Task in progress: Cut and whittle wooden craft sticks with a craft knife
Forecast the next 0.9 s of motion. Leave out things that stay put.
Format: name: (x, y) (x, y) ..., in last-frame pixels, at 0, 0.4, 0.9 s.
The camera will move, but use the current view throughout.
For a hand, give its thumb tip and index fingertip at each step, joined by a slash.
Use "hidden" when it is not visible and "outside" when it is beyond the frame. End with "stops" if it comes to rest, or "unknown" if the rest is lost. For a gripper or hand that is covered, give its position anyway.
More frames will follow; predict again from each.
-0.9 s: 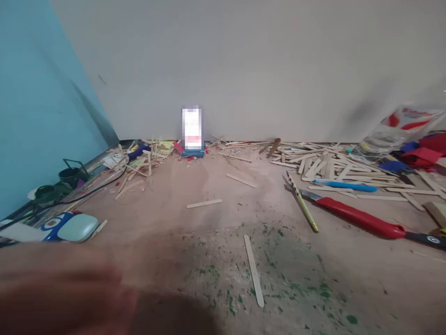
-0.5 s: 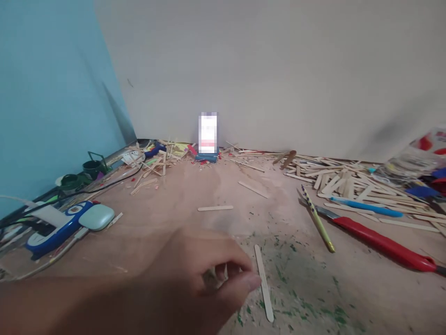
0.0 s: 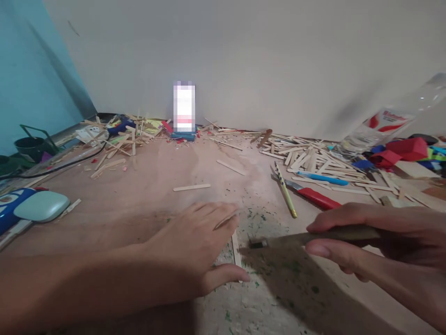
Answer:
craft knife with dark blade: (310, 238) (297, 243) (293, 246)
right hand: (301, 242)/(312, 234) (284, 245)/(283, 240) (278, 262)/(278, 250)

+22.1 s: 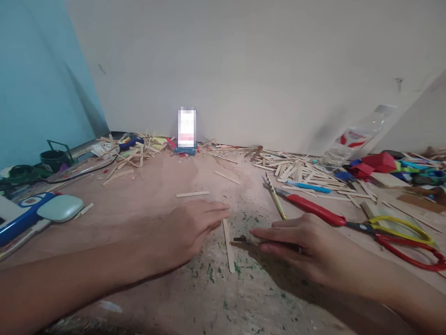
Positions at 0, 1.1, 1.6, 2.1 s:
wooden craft stick: (229, 245) (216, 245) (216, 245) (218, 251)
craft knife with dark blade: (270, 244) (268, 247) (262, 250) (269, 243)
right hand: (260, 245)/(248, 248) (258, 247)/(240, 251) (256, 251)/(238, 254) (257, 245)/(243, 248)

